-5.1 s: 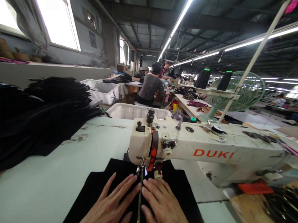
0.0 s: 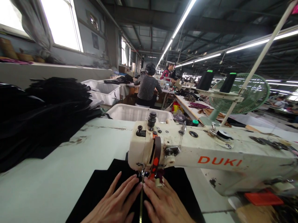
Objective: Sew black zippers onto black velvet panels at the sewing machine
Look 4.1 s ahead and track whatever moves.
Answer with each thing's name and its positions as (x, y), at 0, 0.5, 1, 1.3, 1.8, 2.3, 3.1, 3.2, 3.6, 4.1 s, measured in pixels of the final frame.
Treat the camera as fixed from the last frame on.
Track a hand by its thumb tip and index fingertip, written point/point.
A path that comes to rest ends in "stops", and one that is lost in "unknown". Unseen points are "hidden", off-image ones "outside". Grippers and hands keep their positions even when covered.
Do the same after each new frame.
black velvet panel with zipper: (140, 198) (139, 202) outside outside outside outside outside outside outside outside
left hand: (123, 208)/(142, 187) (128, 205)/(145, 184) outside outside outside outside outside unknown
right hand: (146, 201)/(142, 185) (148, 198)/(142, 183) outside outside outside outside outside unknown

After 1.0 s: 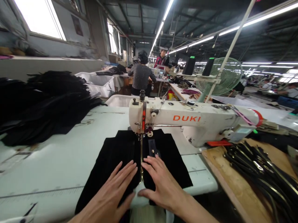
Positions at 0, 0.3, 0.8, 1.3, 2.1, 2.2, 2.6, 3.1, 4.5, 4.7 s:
left hand: (131, 194)/(138, 169) (119, 168)/(131, 158) (126, 187)/(139, 171) (119, 195)/(144, 182) (125, 198)/(143, 187) unknown
right hand: (139, 189)/(140, 165) (150, 166)/(142, 163) (147, 181)/(138, 173) (145, 182)/(139, 182) (139, 190)/(140, 178) unknown

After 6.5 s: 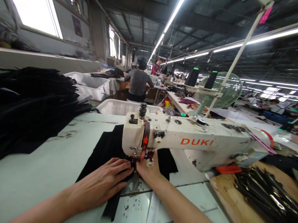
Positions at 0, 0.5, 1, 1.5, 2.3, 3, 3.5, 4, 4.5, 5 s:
left hand: (127, 182)/(139, 173) (125, 181)/(138, 174) (121, 176)/(133, 169) (121, 175)/(135, 170) (123, 173)/(136, 171) (119, 176)/(139, 174) (115, 179)/(139, 172) (115, 174)/(141, 165) (113, 178)/(135, 174) (115, 175)/(135, 172)
right hand: (140, 159)/(137, 159) (140, 172)/(135, 168) (141, 173)/(135, 169) (135, 172)/(135, 171) (136, 171)/(136, 172) (136, 172)/(136, 172) (138, 171)/(134, 169) (139, 166)/(135, 164) (138, 169)/(134, 167) (140, 165)/(136, 166)

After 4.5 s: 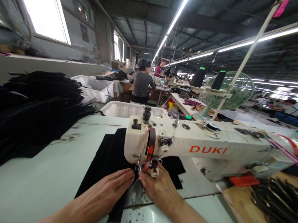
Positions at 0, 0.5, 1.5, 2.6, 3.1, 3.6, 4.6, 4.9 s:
black velvet panel with zipper: (131, 164) (131, 163) (130, 161) outside outside outside hidden hidden
left hand: (115, 187)/(138, 182) (116, 184)/(138, 180) (124, 153)/(132, 156) outside unknown
right hand: (141, 177)/(137, 175) (143, 171)/(140, 173) (155, 165)/(153, 168) (100, 192)/(98, 195) outside outside unknown

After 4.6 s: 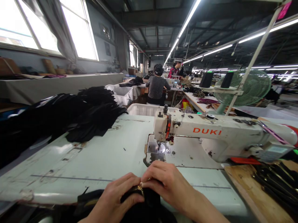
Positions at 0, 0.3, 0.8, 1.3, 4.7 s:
black velvet panel with zipper: (128, 204) (137, 202) (142, 208) (147, 208) (142, 218)
right hand: (144, 180)/(144, 182) (150, 201)/(159, 190) (142, 199)/(143, 196) (150, 197)/(147, 203) (160, 193)/(158, 196)

